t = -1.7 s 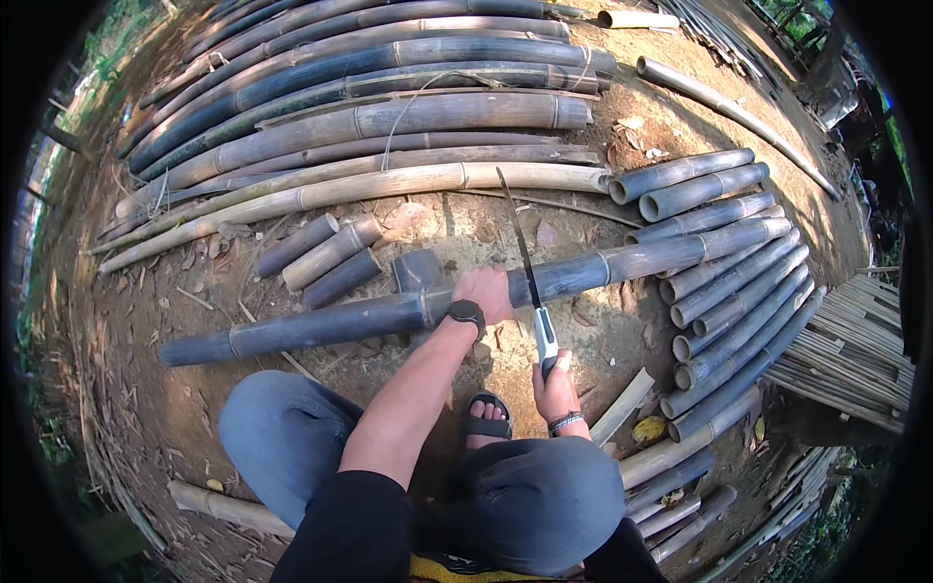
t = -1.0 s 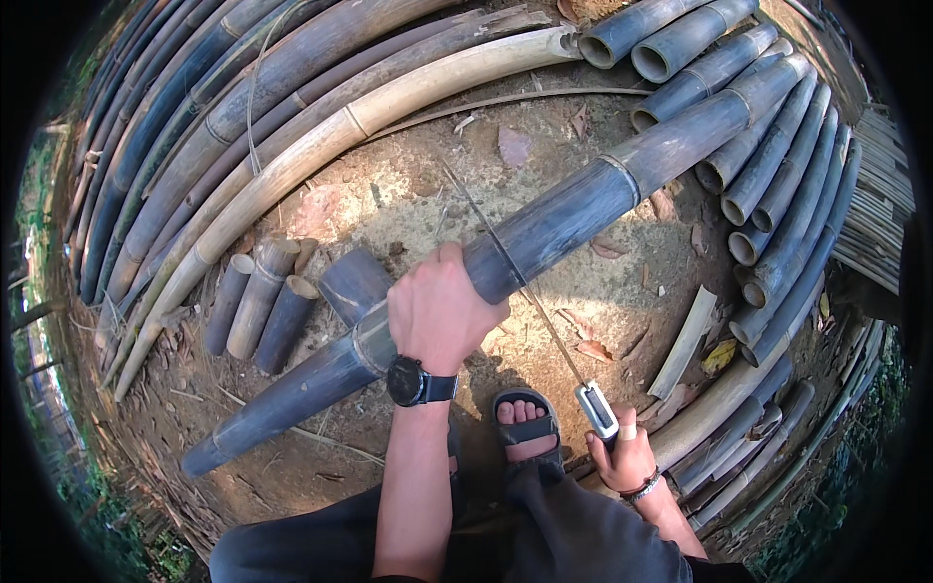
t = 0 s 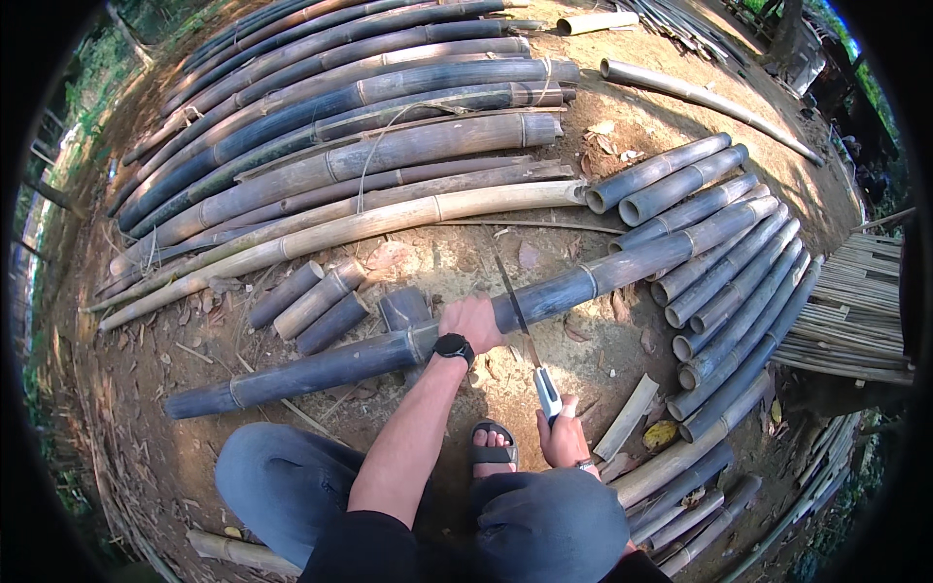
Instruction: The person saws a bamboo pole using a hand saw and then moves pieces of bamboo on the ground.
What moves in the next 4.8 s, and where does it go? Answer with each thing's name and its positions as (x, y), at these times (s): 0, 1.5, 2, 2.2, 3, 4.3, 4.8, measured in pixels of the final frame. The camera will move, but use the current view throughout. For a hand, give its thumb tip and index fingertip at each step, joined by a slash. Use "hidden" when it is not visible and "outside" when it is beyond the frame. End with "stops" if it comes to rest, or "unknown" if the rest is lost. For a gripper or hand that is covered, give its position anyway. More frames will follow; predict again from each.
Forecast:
hand saw with white and black handle: (531, 347) (518, 300) (549, 361) (525, 319) (530, 332) (544, 366) (539, 346)
right hand: (543, 421)/(565, 410) (535, 386)/(555, 375) (553, 429)/(572, 420) (538, 389)/(558, 379) (541, 398)/(558, 392) (555, 450)/(574, 438) (554, 424)/(572, 418)

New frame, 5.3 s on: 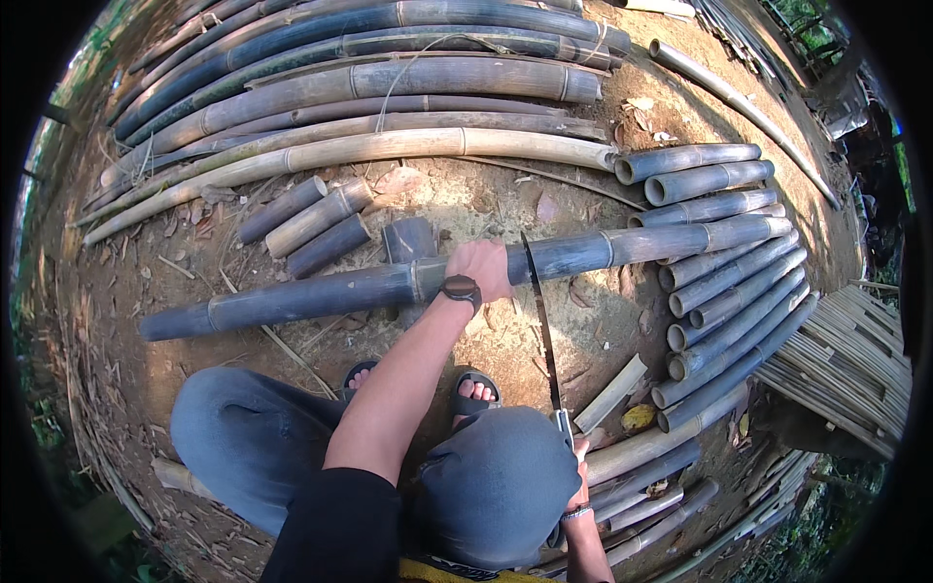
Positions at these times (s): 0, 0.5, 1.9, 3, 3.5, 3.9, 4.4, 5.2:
hand saw with white and black handle: (551, 367) (534, 295) (546, 328) (526, 287) (538, 311) (551, 344) (539, 291) (538, 288)
right hand: (551, 428)/(569, 422) (539, 381)/(559, 377) (539, 393)/(559, 393) (533, 364)/(553, 358) (535, 384)/(557, 376) (543, 404)/(559, 405) (537, 362)/(559, 353) (528, 363)/(551, 356)

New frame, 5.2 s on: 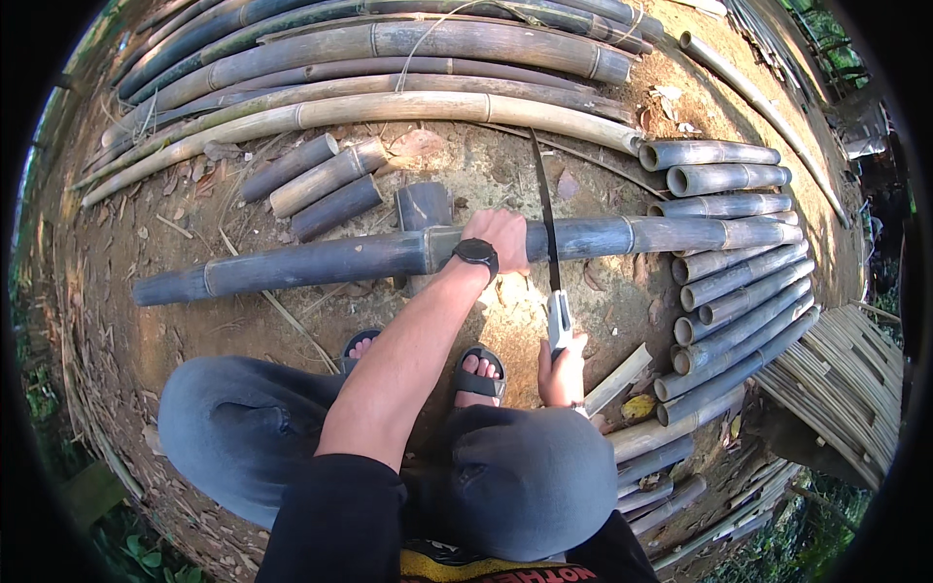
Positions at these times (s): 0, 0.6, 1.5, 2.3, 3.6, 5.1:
hand saw with white and black handle: (554, 267) (551, 253) (564, 344) (558, 281) (556, 315) (555, 281)
right hand: (538, 344)/(561, 338) (547, 347)/(570, 340) (551, 376)/(571, 368) (551, 364)/(572, 356) stops

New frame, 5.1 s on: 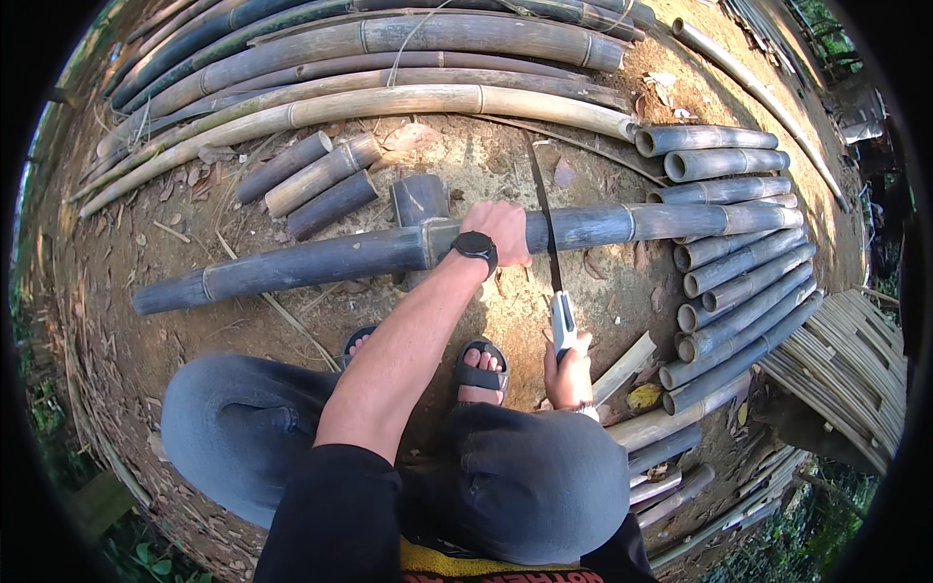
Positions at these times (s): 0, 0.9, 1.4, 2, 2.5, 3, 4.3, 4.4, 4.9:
hand saw with white and black handle: (555, 268) (556, 284) (559, 296) (547, 311) (543, 328) (541, 298) (549, 273) (549, 263) (559, 302)
long dark bamboo pole: (493, 238) (493, 236) (495, 235) (515, 223) (500, 223) (498, 227) (491, 233) stops
left hand: (523, 259)/(502, 234) (523, 260)/(504, 233) (523, 260)/(503, 232) (521, 256)/(504, 206) (491, 254)/(477, 209) (490, 253)/(480, 218) stops
right hand: (550, 352)/(572, 345) (554, 355)/(575, 350) (554, 362)/(576, 360) (540, 390)/(561, 378) (537, 416)/(556, 412) (538, 388)/(560, 378) (544, 362)/(567, 352) (544, 351)/(567, 341) (552, 361)/(576, 354)

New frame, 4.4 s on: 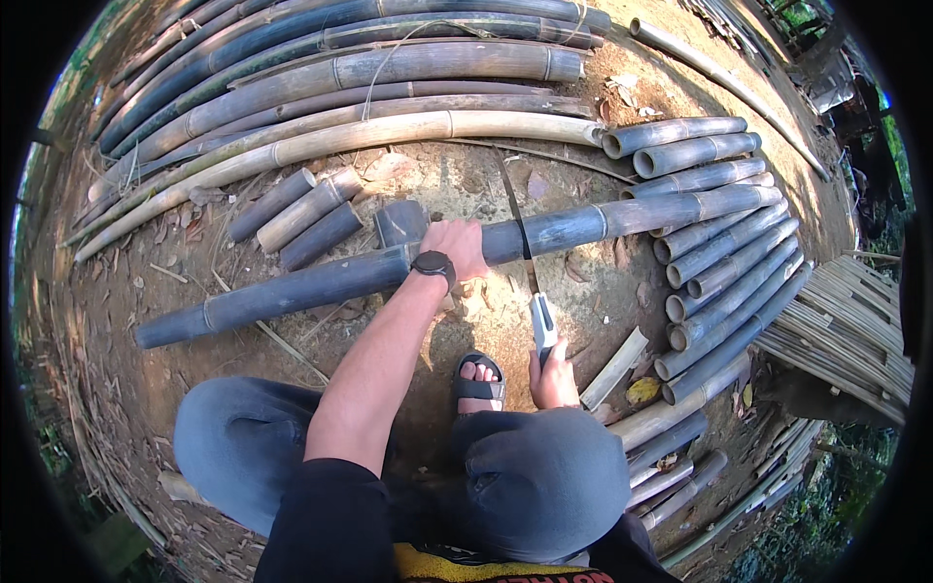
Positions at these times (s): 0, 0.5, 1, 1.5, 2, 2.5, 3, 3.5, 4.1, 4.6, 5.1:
hand saw with white and black handle: (531, 273) (545, 310) (530, 261) (544, 314) (529, 260) (544, 312) (531, 259) (548, 322) (540, 305) (537, 277) (541, 283)
right hand: (536, 357)/(558, 346) (546, 367)/(569, 358) (532, 351)/(557, 336) (543, 384)/(561, 373) (533, 355)/(556, 335) (543, 389)/(565, 375) (537, 352)/(559, 338) (549, 388)/(569, 373) (549, 392)/(574, 375) (545, 354)/(566, 340) (554, 367)/(578, 351)

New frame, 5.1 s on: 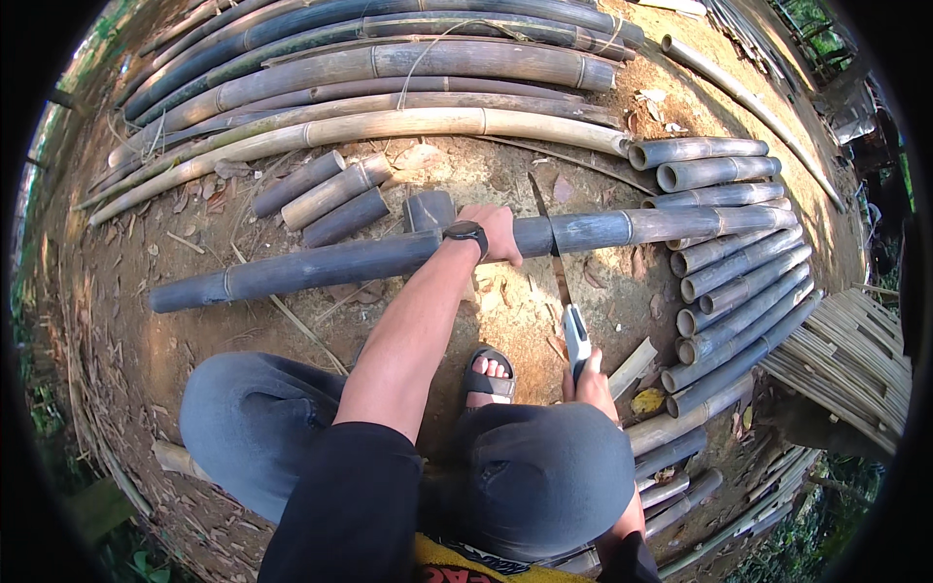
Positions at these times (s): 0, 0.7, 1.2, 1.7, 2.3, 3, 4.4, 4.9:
hand saw with white and black handle: (563, 284) (561, 293) (577, 336) (571, 331) (608, 386) (578, 284) (544, 286) (548, 281)
left hand: (514, 264)/(497, 237) (515, 262)/(497, 236) (514, 264)/(496, 236) (508, 246)/(492, 219) (499, 257)/(484, 227) (497, 275)/(490, 234) (501, 264)/(490, 235) (504, 267)/(488, 233)
right hand: (567, 368)/(592, 355) (571, 375)/(600, 362) (571, 386)/(594, 376) (566, 395)/(589, 376) (596, 505)/(622, 488) (569, 368)/(581, 366) (540, 351)/(560, 348) (538, 349)/(558, 346)

